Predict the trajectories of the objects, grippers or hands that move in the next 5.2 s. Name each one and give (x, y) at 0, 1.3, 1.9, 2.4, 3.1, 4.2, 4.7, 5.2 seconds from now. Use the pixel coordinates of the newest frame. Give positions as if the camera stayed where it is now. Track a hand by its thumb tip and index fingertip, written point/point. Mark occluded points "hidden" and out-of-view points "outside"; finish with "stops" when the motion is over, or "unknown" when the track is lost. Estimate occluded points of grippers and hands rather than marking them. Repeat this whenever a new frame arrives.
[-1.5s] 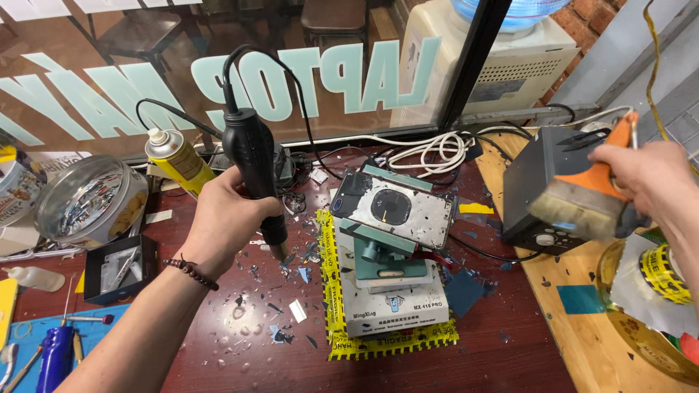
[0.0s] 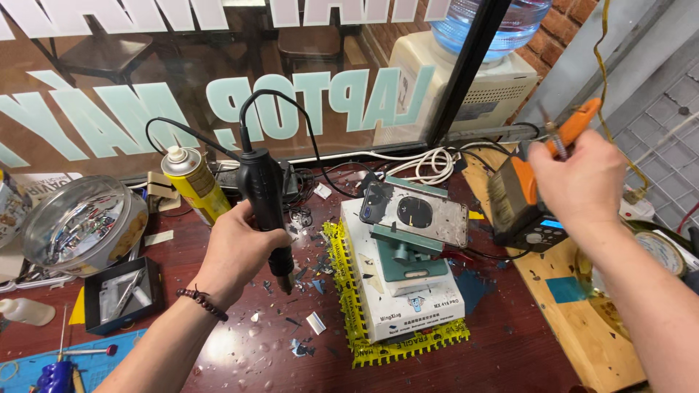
black hot air gun: (265, 207) (271, 208) (287, 210) (296, 197) (275, 207) (362, 150) (344, 158) (339, 165)
orange-handled paintbrush: (540, 164) (491, 157) (443, 186) (484, 205) (556, 193) (572, 193) stops
slim metal craft knife: (555, 138) (510, 123) (463, 155) (511, 175) (597, 188) (489, 233) (482, 244) (454, 264)
left hand: (286, 238)/(278, 223) (291, 238)/(284, 224) (306, 241)/(299, 225) (312, 228)/(307, 211) (292, 238)/(286, 224) (390, 169)/(382, 160) (373, 181)/(367, 172) (369, 184)/(362, 175)
right hand: (530, 141)/(548, 152) (488, 132)/(503, 136) (454, 165)/(463, 169) (494, 181)/(499, 185) (561, 176)/(565, 191) (493, 245)/(488, 235) (484, 259)/(482, 244) (466, 281)/(462, 267)

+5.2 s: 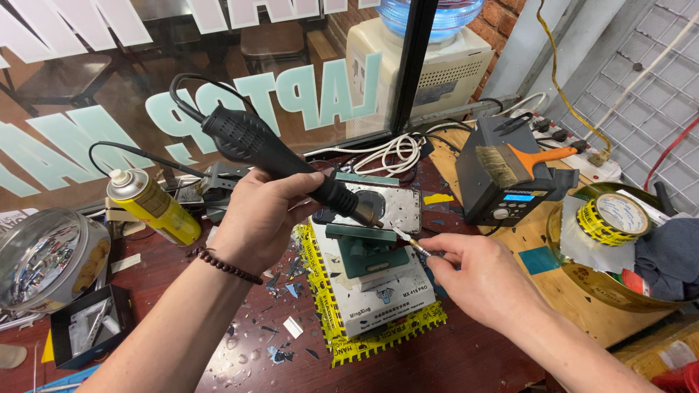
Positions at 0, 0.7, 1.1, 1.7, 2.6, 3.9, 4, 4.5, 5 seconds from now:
black hot air gun: (281, 162) (287, 165) (275, 180) (287, 187) (228, 125) (226, 137) (197, 150) (198, 207) (214, 206)
slim metal craft knife: (416, 246) (411, 243) (420, 241) (418, 245) (389, 201) (392, 203) (402, 204) (409, 202) (404, 219)
left hand: (315, 177)/(307, 169) (321, 182)/(315, 171) (298, 205)/(295, 190) (309, 208)/(306, 196) (265, 134)/(253, 132) (261, 151)/(248, 143) (234, 162)/(219, 154) (221, 224)/(213, 214) (240, 217)/(234, 201)
right hand: (428, 261)/(425, 247) (419, 252)/(417, 242) (431, 259)/(433, 248) (425, 259)/(424, 248) (394, 211)/(391, 202) (392, 213)/(388, 199) (402, 211)/(397, 199) (418, 212)/(410, 196) (415, 222)/(401, 216)

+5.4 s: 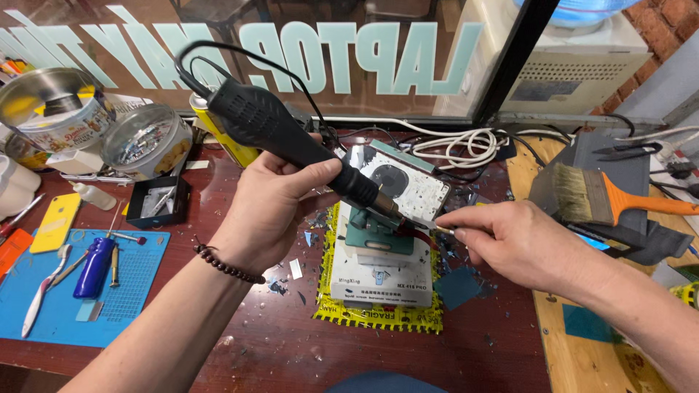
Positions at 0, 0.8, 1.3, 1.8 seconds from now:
black hot air gun: (293, 144) (269, 163) (251, 151) (243, 143)
slim metal craft knife: (442, 229) (424, 226) hidden hidden
left hand: (330, 167)/(322, 149) (308, 184)/(298, 158) (292, 172)/(283, 146) (284, 162)/(274, 139)
right hand: (454, 237)/(438, 224) (436, 229)/(424, 219) (408, 212)/(396, 203) (394, 204)/(383, 198)

